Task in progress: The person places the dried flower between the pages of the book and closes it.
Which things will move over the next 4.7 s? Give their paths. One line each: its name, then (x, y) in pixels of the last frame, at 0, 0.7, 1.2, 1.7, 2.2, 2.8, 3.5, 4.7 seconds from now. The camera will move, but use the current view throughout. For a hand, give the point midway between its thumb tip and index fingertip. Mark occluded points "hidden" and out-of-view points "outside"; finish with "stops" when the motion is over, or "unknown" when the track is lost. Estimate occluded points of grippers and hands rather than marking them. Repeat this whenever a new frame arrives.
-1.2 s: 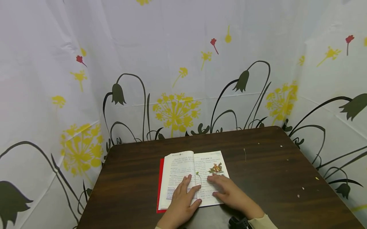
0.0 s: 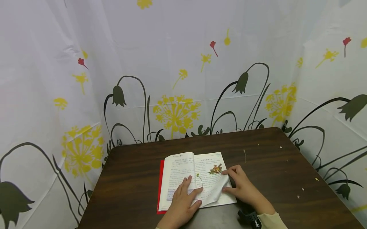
left hand: (195, 193) (193, 190) (182, 184) (177, 183) (176, 183) (160, 177) (173, 187) (194, 192)

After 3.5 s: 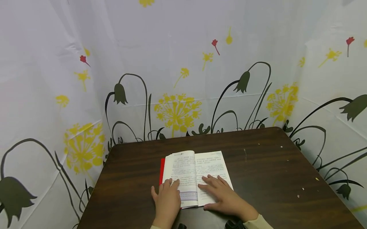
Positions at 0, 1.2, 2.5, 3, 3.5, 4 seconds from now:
thin dried flower stem with dark tip: (246, 153) (246, 153) (241, 156) (239, 159) (207, 172) hidden
left hand: (173, 185) (194, 190) (194, 190) (194, 191) (189, 185) unknown
right hand: (194, 195) (213, 178) (237, 164) (235, 168) (204, 178) unknown

